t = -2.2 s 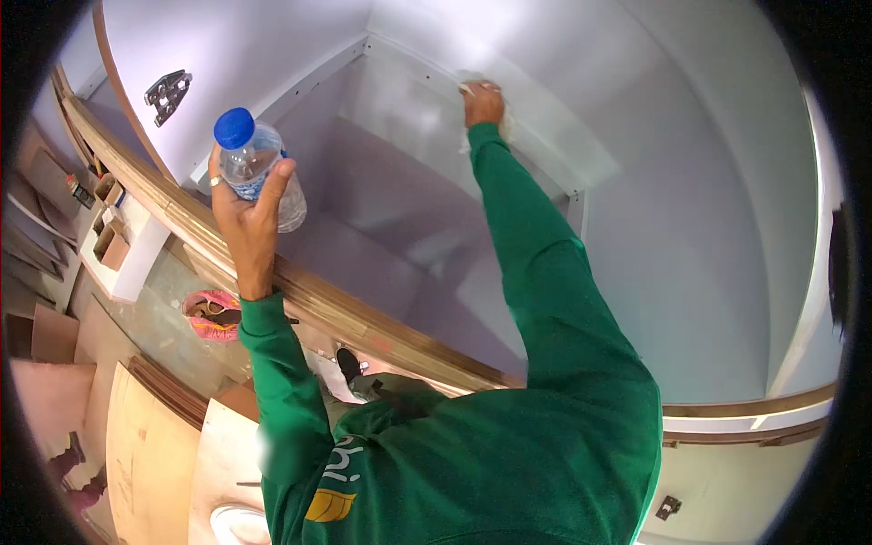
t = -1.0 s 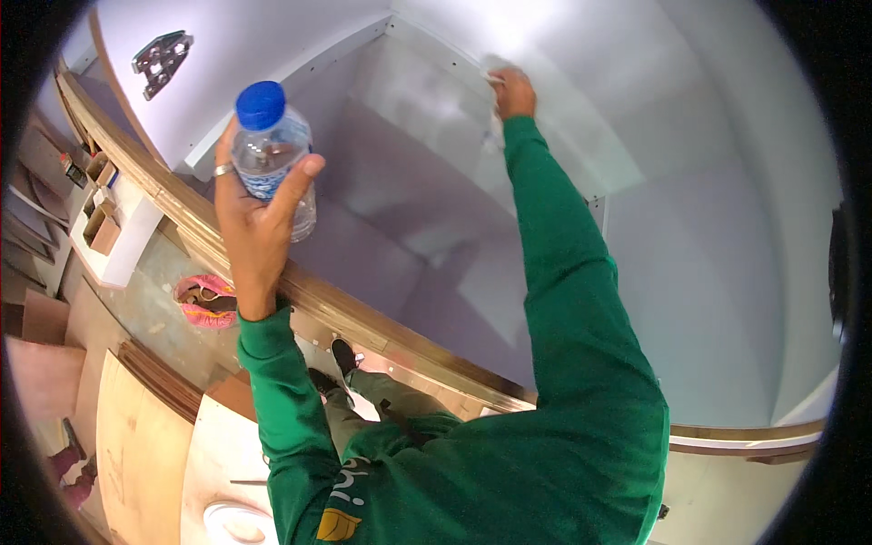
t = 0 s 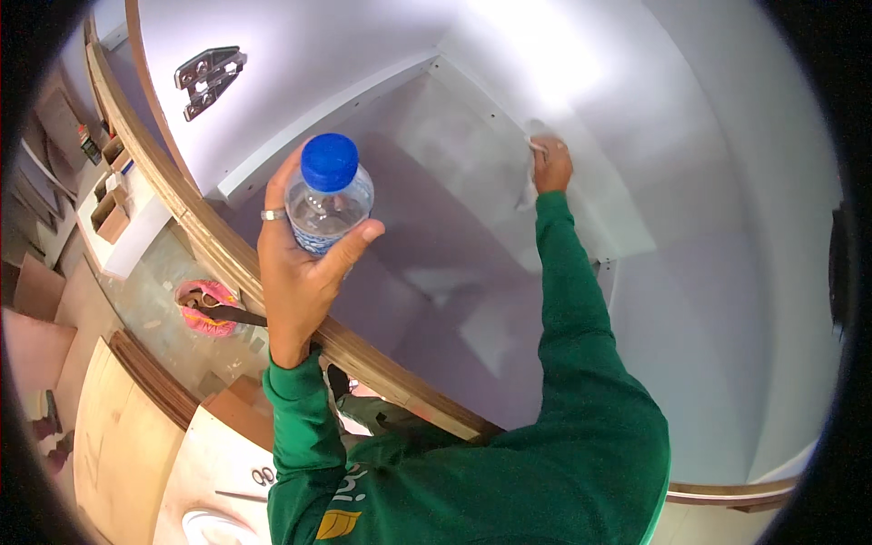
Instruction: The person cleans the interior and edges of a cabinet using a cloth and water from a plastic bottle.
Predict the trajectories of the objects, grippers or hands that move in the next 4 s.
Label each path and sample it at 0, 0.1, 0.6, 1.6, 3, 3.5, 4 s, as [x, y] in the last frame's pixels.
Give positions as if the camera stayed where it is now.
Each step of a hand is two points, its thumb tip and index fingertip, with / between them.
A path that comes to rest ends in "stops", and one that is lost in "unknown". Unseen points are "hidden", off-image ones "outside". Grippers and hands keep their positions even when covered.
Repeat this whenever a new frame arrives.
stained white cloth: [533, 174] [511, 137] [497, 143] [541, 187] [553, 193] [569, 229] [562, 201]
left hand: [382, 226]/[309, 153] [383, 227]/[310, 153] [377, 212]/[310, 151] [382, 216]/[324, 149] [373, 205]/[320, 148] [381, 214]/[332, 152] [390, 217]/[344, 152]
right hand: [536, 146]/[535, 141] [510, 117]/[509, 112] [502, 111]/[502, 105] [550, 163]/[548, 157] [548, 157]/[546, 154] [582, 206]/[582, 202] [568, 183]/[567, 178]

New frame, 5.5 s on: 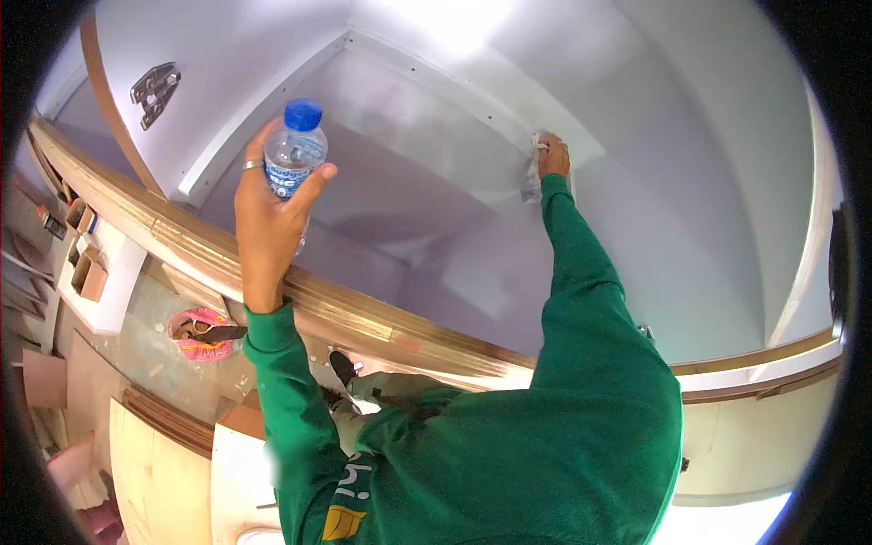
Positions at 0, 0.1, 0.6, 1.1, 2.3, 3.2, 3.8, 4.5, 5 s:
clear plastic water bottle with blue cap: [293, 163] [300, 159] [295, 171] [289, 175] [289, 176] [365, 197] [373, 199] [352, 114] [354, 98]
stained white cloth: [535, 169] [526, 161] [533, 164] [480, 137] [352, 143] [431, 213] [439, 209] [421, 150] [406, 150]
left hand: [330, 165]/[286, 127] [339, 166]/[294, 124] [332, 172]/[286, 131] [329, 176]/[285, 136] [328, 166]/[279, 133] [393, 217]/[393, 158] [396, 212]/[398, 161] [382, 140]/[376, 90] [367, 131]/[379, 84]
right hand: [538, 142]/[538, 138] [532, 138]/[532, 133] [531, 142]/[530, 134] [493, 112]/[491, 107] [382, 105]/[382, 98] [411, 139]/[397, 135] [439, 167]/[425, 149] [437, 120]/[415, 112] [424, 116]/[407, 110]

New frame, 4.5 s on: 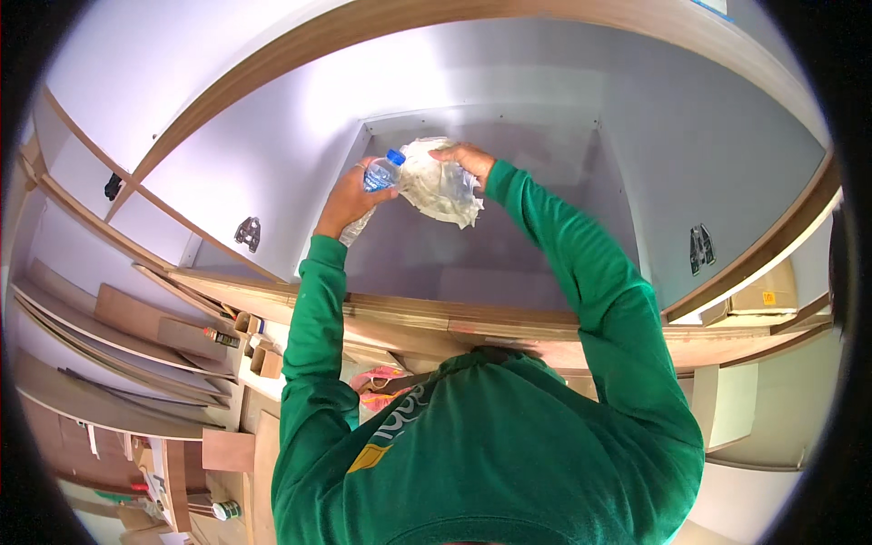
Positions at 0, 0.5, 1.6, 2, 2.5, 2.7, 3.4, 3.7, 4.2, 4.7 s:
clear plastic water bottle with blue cap: [371, 188] [375, 174] [358, 172] [358, 178] [373, 193] [357, 202] [325, 242] [336, 245] [340, 254] [341, 258]
stained white cloth: [437, 181] [433, 186] [431, 193] [433, 196] [432, 188] [413, 190] [380, 121] [387, 133] [384, 115] [387, 139]
left hand: [397, 193]/[380, 163] [398, 190]/[387, 155] [378, 185]/[383, 149] [378, 186]/[384, 155] [390, 201]/[375, 166] [382, 203]/[352, 174] [349, 238]/[302, 223] [367, 252]/[323, 220] [363, 261]/[322, 225] [368, 270]/[327, 226]
right hand: [428, 156]/[420, 158] [426, 157]/[419, 158] [425, 164]/[419, 169] [427, 167]/[421, 173] [418, 172]/[413, 173] [406, 161]/[402, 165] [368, 123]/[371, 117] [379, 125]/[386, 121] stops

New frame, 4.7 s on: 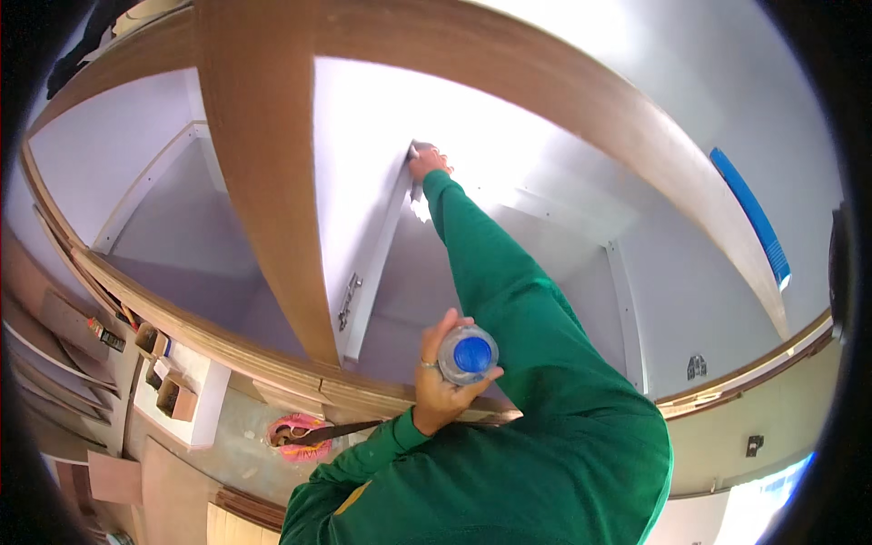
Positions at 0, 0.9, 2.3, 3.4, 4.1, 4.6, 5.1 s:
clear plastic water bottle with blue cap: [466, 356] [465, 362] [473, 361] [457, 353] [448, 343] [435, 348] [435, 346]
left hand: [501, 374]/[449, 310] [500, 385]/[449, 317] [504, 384]/[459, 315] [485, 362]/[424, 308] [482, 355]/[422, 303] [471, 351]/[401, 307] [472, 347]/[400, 307]
right hand: [416, 160]/[420, 155] [414, 154]/[413, 161] [409, 156]/[412, 160] [419, 155]/[423, 143] [598, 217]/[602, 212] [569, 205]/[574, 199] [582, 218]/[587, 212]

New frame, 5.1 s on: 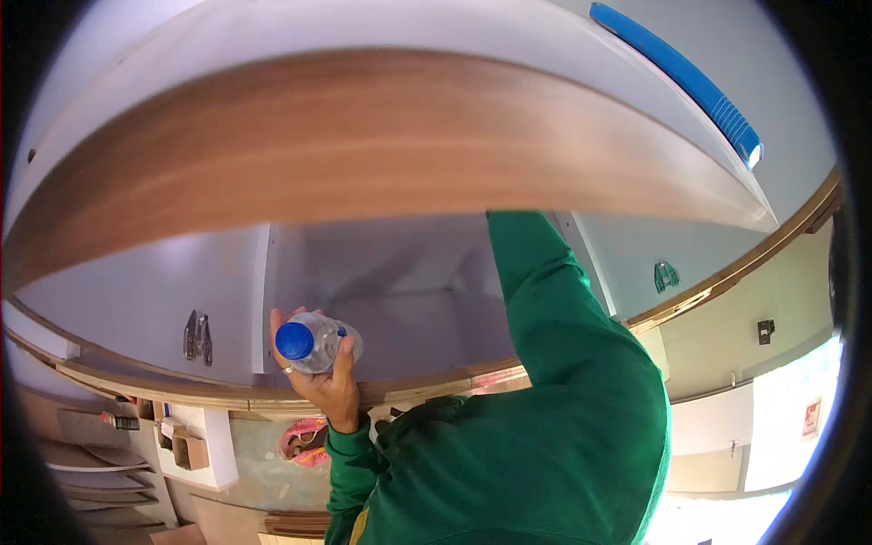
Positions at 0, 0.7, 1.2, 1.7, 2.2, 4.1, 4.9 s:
clear plastic water bottle with blue cap: [316, 343] [347, 359] [345, 360] [349, 363] [344, 365] [334, 356] [354, 358]
stained white cloth: hidden hidden hidden [512, 177] hidden [379, 155] [339, 150]
left hand: [352, 335]/[275, 315] [379, 351]/[305, 333] [381, 352]/[304, 330] [387, 354]/[303, 335] [384, 352]/[300, 334] [370, 349]/[293, 334] [390, 350]/[312, 331]
right hand: [499, 140]/[504, 133] [521, 168]/[525, 160] [516, 156]/[521, 148] [514, 141]/[518, 135] [511, 157]/[515, 150] [374, 139]/[373, 129] [328, 140]/[329, 135]

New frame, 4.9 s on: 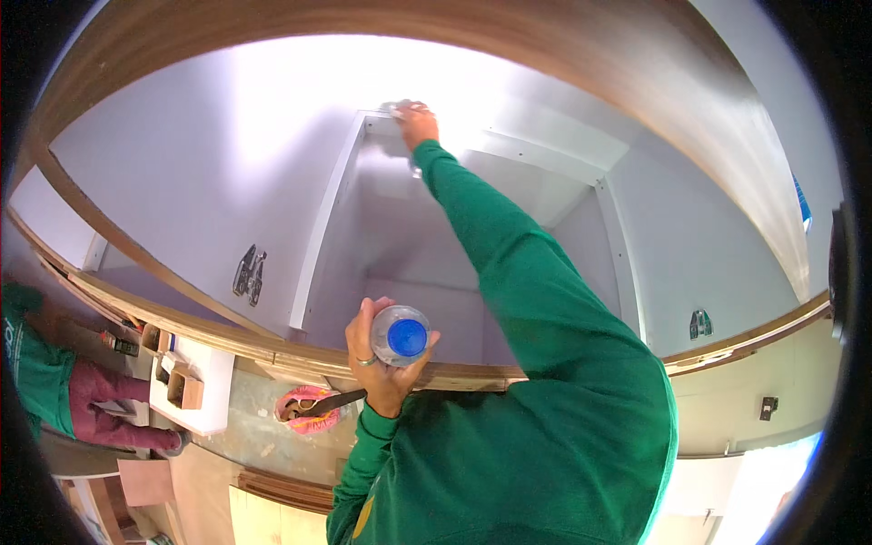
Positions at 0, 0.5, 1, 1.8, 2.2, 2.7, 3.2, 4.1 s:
clear plastic water bottle with blue cap: [399, 335] [382, 334] [395, 328] [388, 328] [380, 322] [553, 352] [635, 362] [650, 436]
stained white cloth: [406, 128] [475, 137] [617, 215] [622, 228] [604, 195] [601, 306] [656, 318] [584, 170]
left hand: [434, 335]/[364, 299] [418, 331]/[342, 299] [426, 329]/[362, 292] [423, 328]/[354, 293] [417, 318]/[347, 288] [566, 388]/[569, 305] [644, 377]/[639, 328] [594, 163]/[587, 153]
right hand: [397, 116]/[399, 111] [467, 134]/[469, 126] [634, 187]/[636, 192] [623, 202]/[628, 197] [628, 185]/[620, 178] [627, 281]/[611, 252] [612, 406]/[649, 348] [641, 440]/[655, 429]

